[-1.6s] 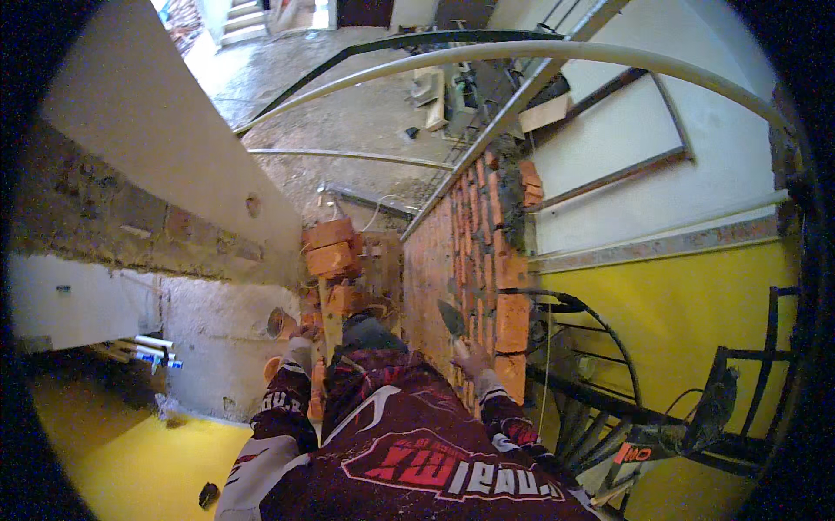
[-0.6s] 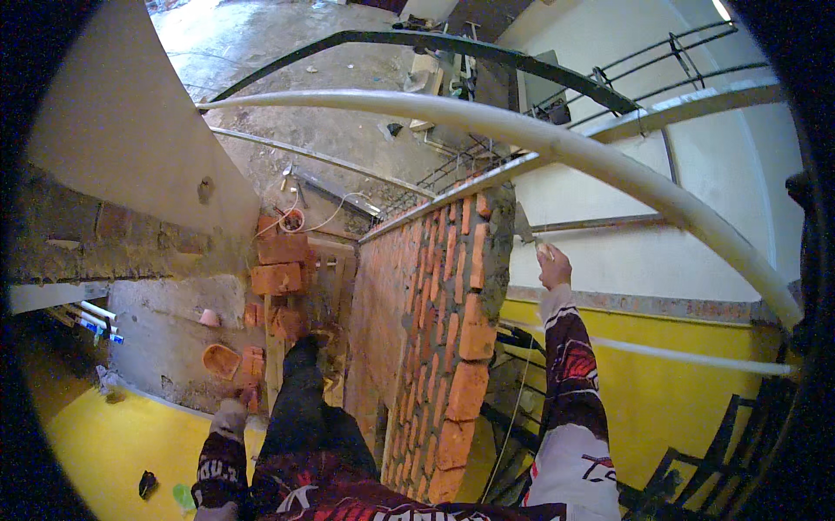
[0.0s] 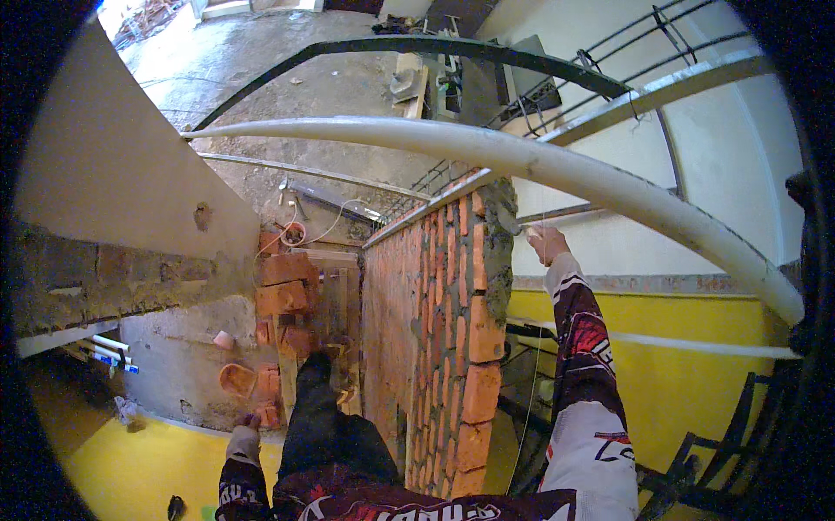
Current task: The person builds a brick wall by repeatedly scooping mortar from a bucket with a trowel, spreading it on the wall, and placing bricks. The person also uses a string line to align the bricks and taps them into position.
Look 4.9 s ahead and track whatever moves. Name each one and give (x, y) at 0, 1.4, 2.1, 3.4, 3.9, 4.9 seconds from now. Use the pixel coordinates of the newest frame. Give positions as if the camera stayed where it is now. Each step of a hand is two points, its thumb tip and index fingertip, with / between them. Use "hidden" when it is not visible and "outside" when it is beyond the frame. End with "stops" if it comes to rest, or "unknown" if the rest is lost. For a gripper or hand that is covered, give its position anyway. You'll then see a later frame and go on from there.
metal trowel with wooden handle: (511, 224) (511, 319) (546, 329) (524, 190) (526, 272) (462, 304)
left hand: (259, 420)/(257, 419) (252, 402)/(253, 408) (267, 404)/(265, 397) (269, 434)/(268, 439) (273, 424)/(273, 423) (255, 438)/(255, 444)
right hand: (529, 234)/(532, 231) (525, 337)/(529, 331) (564, 358)/(565, 343) (552, 199)/(545, 208) (552, 270)/(549, 280) (423, 308)/(427, 312)

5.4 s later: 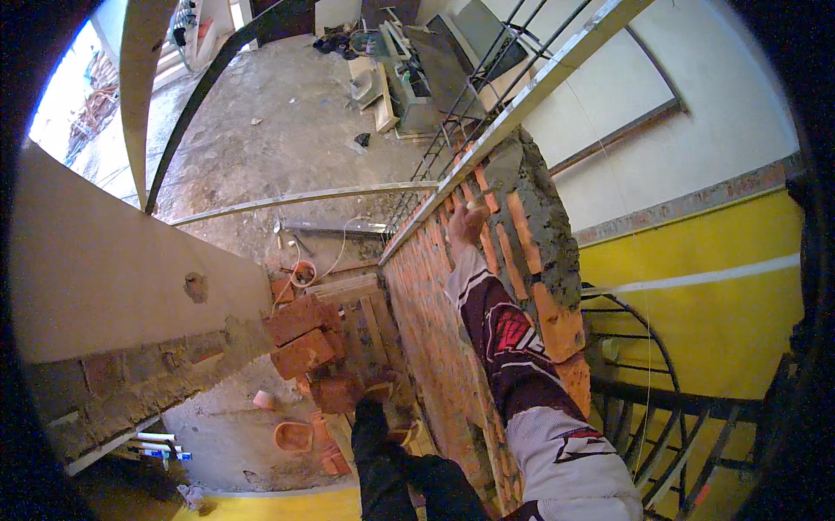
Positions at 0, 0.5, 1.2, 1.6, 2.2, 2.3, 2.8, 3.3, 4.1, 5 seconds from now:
metal trowel with wooden handle: (492, 180) (463, 221) (513, 238) (526, 370) (475, 497) (472, 500) outside outside outside (412, 503)
mortar bucket with wire handle: hidden hidden hidden hidden hidden hidden (414, 514) (414, 514) (414, 514) (410, 495)
left hand: outside (325, 515)/(328, 515) (313, 498)/(313, 497) (345, 496)/(342, 489) (401, 452)/(404, 439) (384, 437)/(387, 424) (288, 319)/(297, 313) (396, 352)/(387, 341) (328, 429)/(323, 408) (324, 496)/(320, 477)
right hand: (455, 192)/(473, 200) (446, 215)/(469, 216) (473, 272)/(491, 270) (493, 410)/(509, 396) (459, 512)/(473, 511) (449, 518)/(458, 519) outside outside (365, 520)/(357, 519) (404, 513)/(409, 514)

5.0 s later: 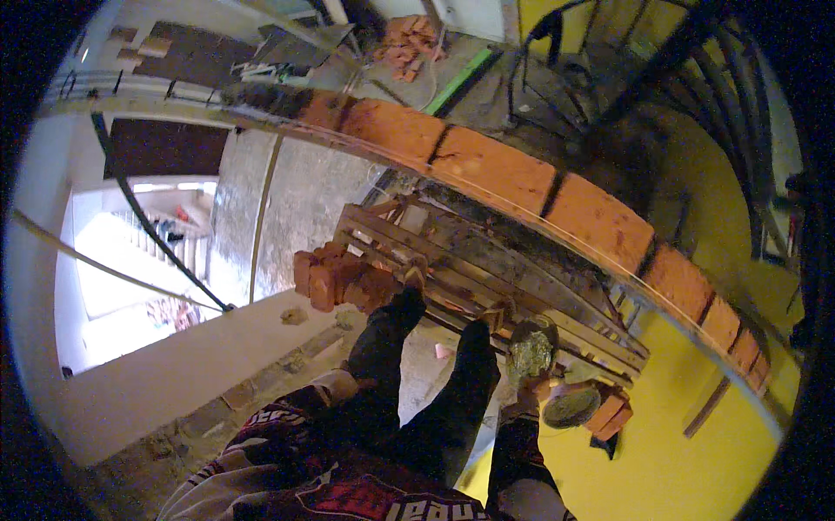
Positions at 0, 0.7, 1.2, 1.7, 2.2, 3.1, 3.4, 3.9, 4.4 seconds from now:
metal trowel with wooden handle: (539, 354) (441, 235) (370, 224) (335, 250) (416, 231) (405, 241) (409, 228) (403, 250) (415, 247)
mortar bucket with wire handle: (532, 346) (425, 262) (368, 259) (380, 247) (376, 252) stops
left hand: (374, 382)/(374, 368) (429, 360)/(416, 350) (438, 359)/(423, 350) (443, 364)/(425, 355) (459, 363)/(435, 360) (453, 371)/(433, 369) stops
right hand: (536, 370)/(543, 369) (433, 279)/(441, 275) (372, 265)/(384, 260) (352, 272)/(357, 258) (425, 245)/(436, 235) (414, 255)/(419, 249) (423, 243)/(428, 231) (413, 260)/(418, 248) (418, 254)/(429, 248)

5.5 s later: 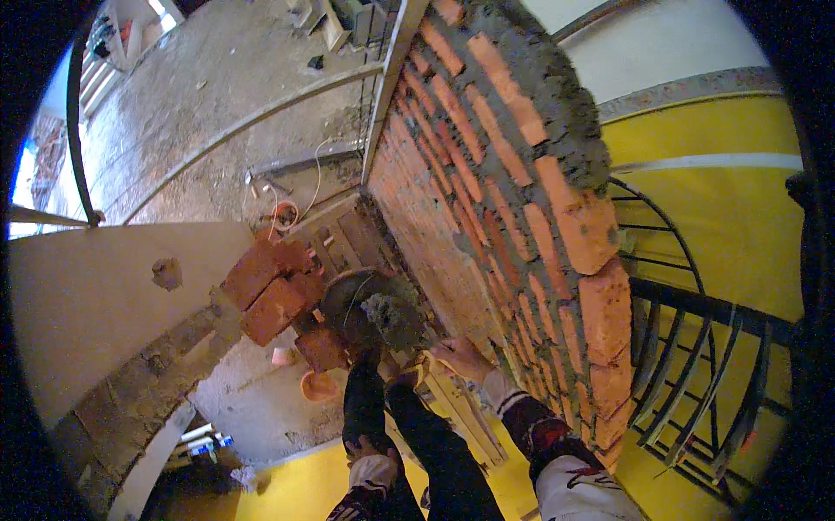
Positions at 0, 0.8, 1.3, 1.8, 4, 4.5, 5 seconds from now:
metal trowel with wooden handle: (395, 323) (615, 254) (624, 201) (626, 304) (387, 325) (395, 320) (391, 317)
left hand: (393, 452)/(359, 439) (383, 442)/(353, 431) (382, 437)/(356, 428) (378, 446)/(358, 435) (396, 465)/(365, 452) stops
right hand: (432, 350)/(437, 360) (601, 300)/(619, 278) (634, 285)/(651, 250) (612, 373)/(622, 352) (391, 331)/(397, 327) (401, 348)/(402, 335) (396, 325)/(406, 325)

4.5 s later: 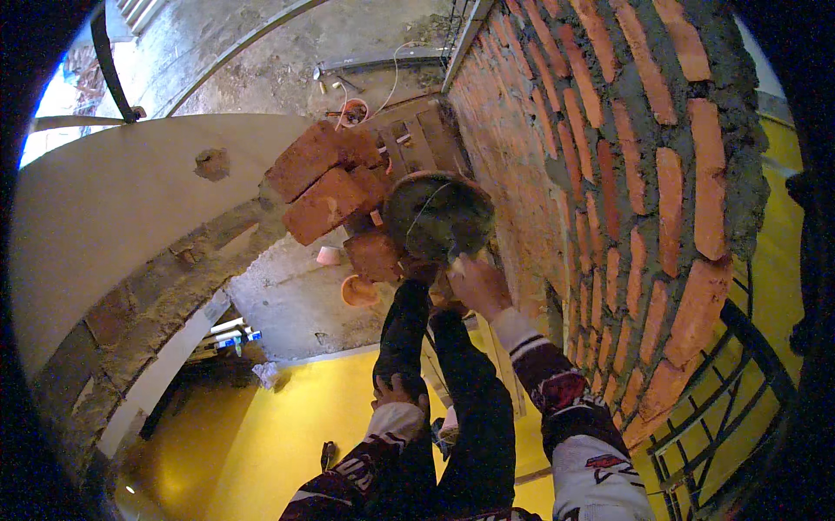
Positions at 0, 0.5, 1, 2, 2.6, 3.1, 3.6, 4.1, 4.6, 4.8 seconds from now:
metal trowel with wooden handle: (463, 240) (460, 235) (480, 233) (444, 239) (471, 241) (710, 303) (719, 329) (712, 312) (469, 197) (465, 231)
right hand: (463, 272)/(467, 258) (464, 245)/(475, 248) (472, 265)/(479, 248) (454, 253)/(462, 253) (488, 287)/(499, 289) (691, 358)/(688, 342) (688, 364)/(711, 351) (666, 385)/(687, 365) (466, 221)/(472, 221) (471, 249)/(476, 247)

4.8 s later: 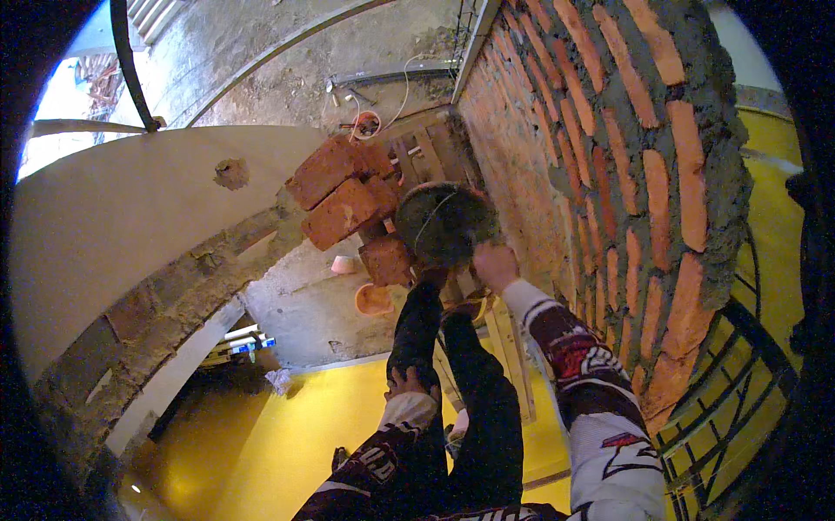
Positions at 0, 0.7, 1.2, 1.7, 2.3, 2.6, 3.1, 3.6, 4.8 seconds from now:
metal trowel with wooden handle: (474, 237) (458, 255) (497, 224) (460, 248) (463, 245) (551, 273) (686, 344) (668, 355) (481, 220)
left hand: (434, 390)/(408, 371) (436, 397)/(410, 377) (435, 395)/(408, 374) (433, 396)/(406, 374) (422, 389)/(393, 367) (420, 379)/(395, 349) unknown
right hand: (479, 254)/(484, 253) (464, 264)/(468, 267) (505, 257)/(514, 243) (463, 259)/(473, 259) (483, 283)/(492, 281) (564, 327)/(568, 335) (666, 377)/(681, 367) (647, 429)/(658, 415) (467, 245)/(473, 235)

